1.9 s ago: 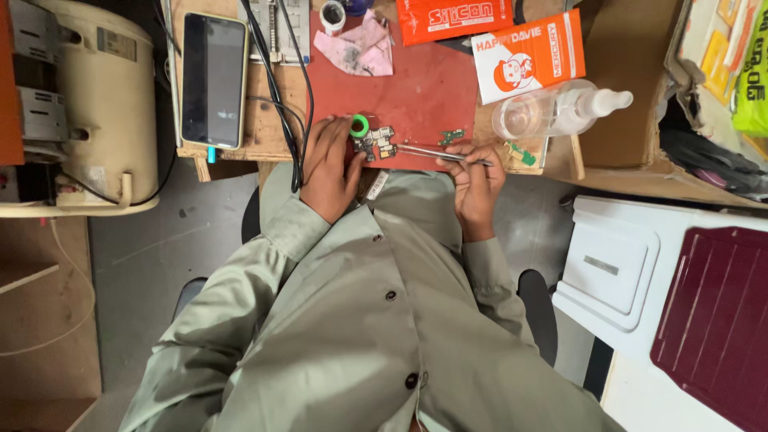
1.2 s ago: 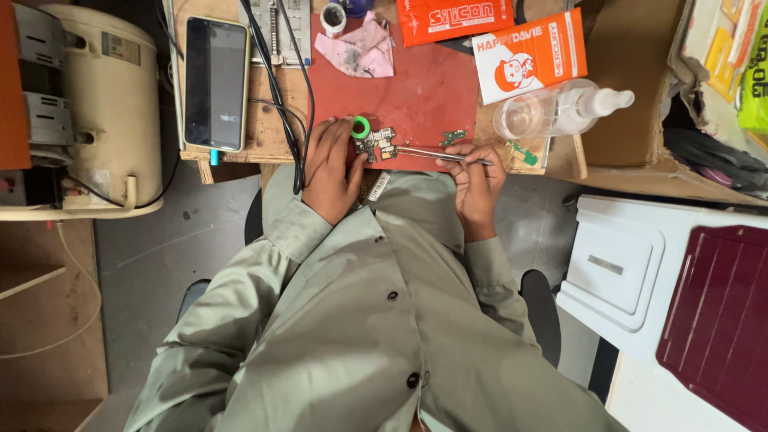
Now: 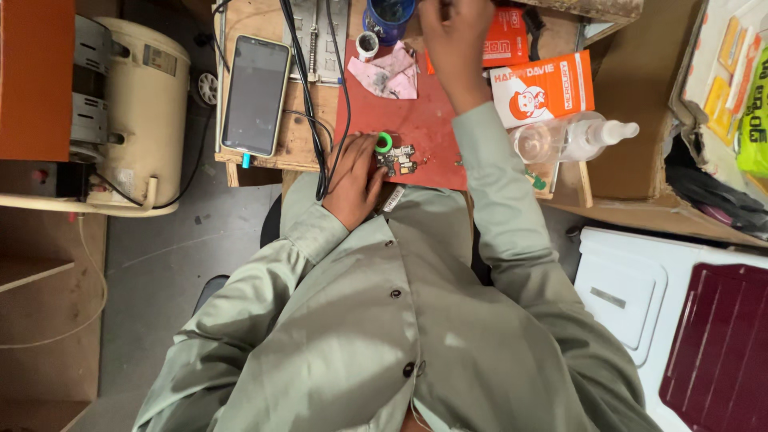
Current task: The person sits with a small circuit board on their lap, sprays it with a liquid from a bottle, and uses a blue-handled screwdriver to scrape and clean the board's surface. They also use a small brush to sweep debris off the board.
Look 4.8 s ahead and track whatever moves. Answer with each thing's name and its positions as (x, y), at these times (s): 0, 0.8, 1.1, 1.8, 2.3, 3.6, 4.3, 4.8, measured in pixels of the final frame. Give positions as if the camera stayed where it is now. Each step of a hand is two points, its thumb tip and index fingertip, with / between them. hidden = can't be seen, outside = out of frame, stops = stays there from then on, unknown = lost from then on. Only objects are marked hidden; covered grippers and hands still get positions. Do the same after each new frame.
clear spray bottle: (569, 138) (538, 156) (445, 224) (453, 236) (458, 239) (512, 222) (439, 227) (431, 217)
right hand: outside/(435, 1) (518, 141)/(589, 123) (418, 211)/(434, 170) (426, 226)/(445, 186) (427, 228)/(451, 192) (533, 194)/(605, 153) (420, 216)/(439, 173) (414, 217)/(429, 167)

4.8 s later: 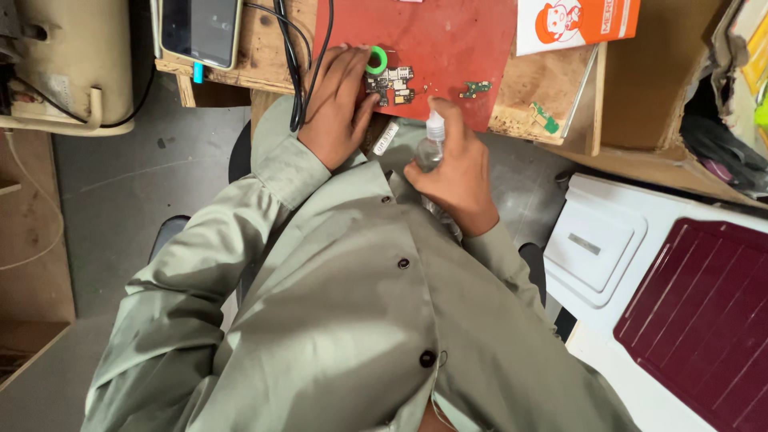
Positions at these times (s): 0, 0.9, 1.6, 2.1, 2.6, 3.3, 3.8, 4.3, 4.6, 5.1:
clear spray bottle: (432, 162) (613, 74) (616, 55) stops
small black brush: hidden hidden hidden hidden hidden (420, 107) (423, 108) (422, 90) (430, 127) (443, 112)
orange and white Happy Davie packet: (577, 18) (577, 18) (577, 18) (549, 13) (514, 8) stops
left hand: (372, 99)/(364, 50) (368, 92)/(358, 43) (370, 97)/(365, 46) (372, 98)/(366, 46) (380, 104)/(389, 85) (385, 117)/(395, 91) (386, 119)/(396, 97) (383, 116)/(392, 94) (387, 118)/(395, 96) (388, 120)/(396, 97)
right hand: (411, 159)/(435, 99) (591, 52)/(724, 63) (496, 16)/(502, 9) unknown

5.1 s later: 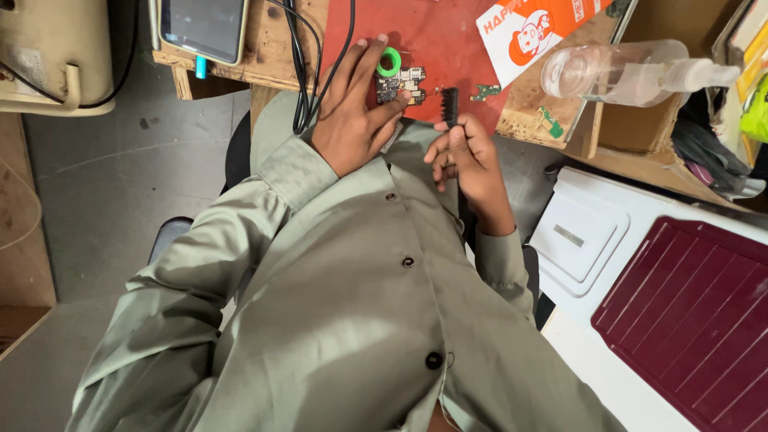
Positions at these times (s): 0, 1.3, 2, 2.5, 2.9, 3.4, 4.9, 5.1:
small black brush: (450, 118) (425, 99) (422, 111) (419, 102) (506, 59) outside hidden outside
green solder wire spool: (388, 62) (388, 62) (388, 62) (388, 62) (388, 62) (388, 62) (393, 92) (384, 87)
left hand: (395, 124)/(405, 101) (394, 112)/(401, 97) (392, 118)/(399, 102) (392, 114)/(398, 99) (392, 114)/(397, 100) (375, 94)/(379, 68) (393, 110)/(385, 65) (385, 105)/(381, 67)
right hand: (456, 127)/(441, 129) (439, 124)/(431, 91) (432, 131)/(426, 105) (437, 127)/(425, 94) (499, 75)/(499, 43) (486, 64)/(492, 30) unknown

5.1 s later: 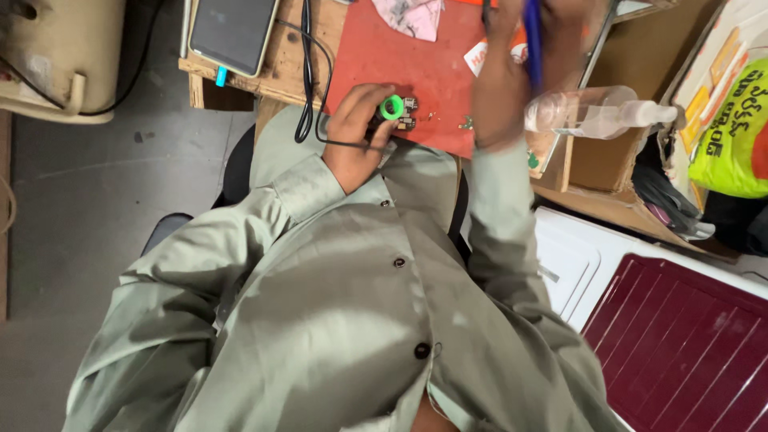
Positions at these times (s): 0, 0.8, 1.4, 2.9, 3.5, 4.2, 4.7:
green solder wire spool: (391, 108) (403, 124) (405, 132) (398, 130) (398, 131) (394, 131) (390, 132)
left hand: (392, 122)/(391, 89) (393, 133)/(410, 111) (403, 144)/(410, 126) (402, 135)/(400, 118) (396, 138)/(400, 114) (394, 136)/(396, 118) (390, 136)/(394, 120)

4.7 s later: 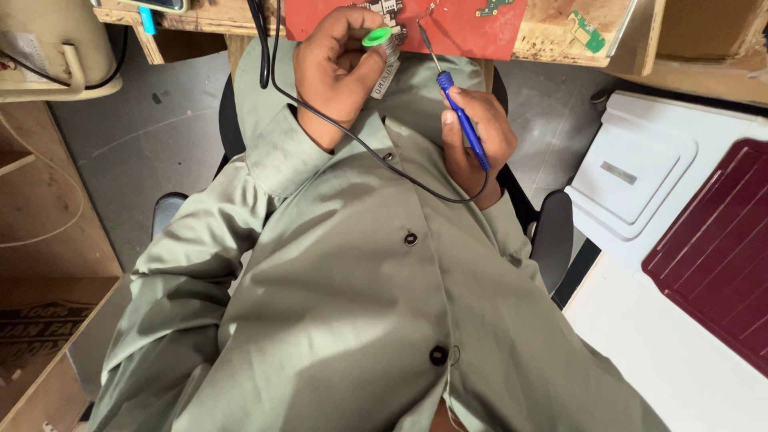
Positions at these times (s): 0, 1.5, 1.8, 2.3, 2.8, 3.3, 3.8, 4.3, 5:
green solder wire spool: (379, 42) (376, 44) (373, 44) (374, 46) (374, 46) (374, 46) (373, 46) (366, 36) (360, 32)
circuit board with metal shields: (388, 12) (391, 25) (390, 26) (390, 29) stops
left hand: (379, 48)/(380, 22) (379, 50)/(378, 26) (376, 49)/(376, 27) (375, 51)/(377, 32) (376, 52)/(377, 36) (376, 53)/(375, 42) (375, 52)/(376, 35) (373, 43)/(367, 26) (368, 36)/(355, 28)

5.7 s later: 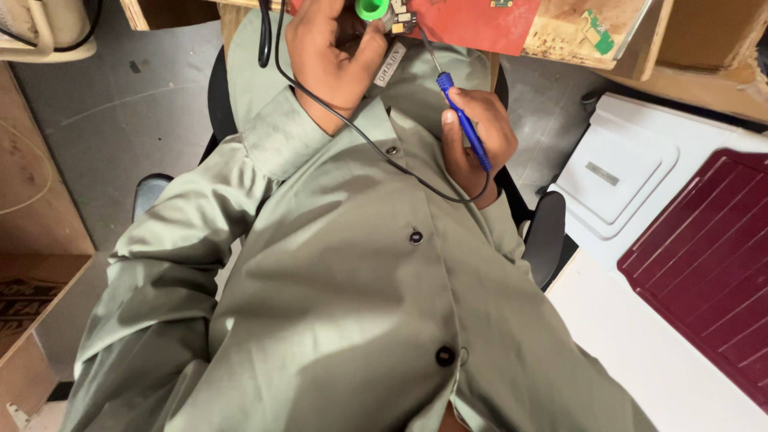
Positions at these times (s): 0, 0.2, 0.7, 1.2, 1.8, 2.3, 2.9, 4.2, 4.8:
blue-handled soldering iron: (456, 106) (455, 106) (457, 112) (461, 121) (467, 106) (477, 97) stops
green solder wire spool: (373, 10) outside outside outside stops
circuit board with metal shields: (401, 16) (401, 14) (395, 11) (396, 10) outside stops
left hand: (378, 21)/(365, 5) (374, 13)/outside (366, 4)/outside (389, 43)/(391, 18) (404, 35)/outside (392, 23)/outside (375, 10)/outside stops
right hand: (449, 109)/(456, 93) (450, 110)/(455, 93) (450, 113)/(455, 97) (451, 116)/(457, 101) (458, 107)/(467, 89) (466, 98)/(476, 81) stops

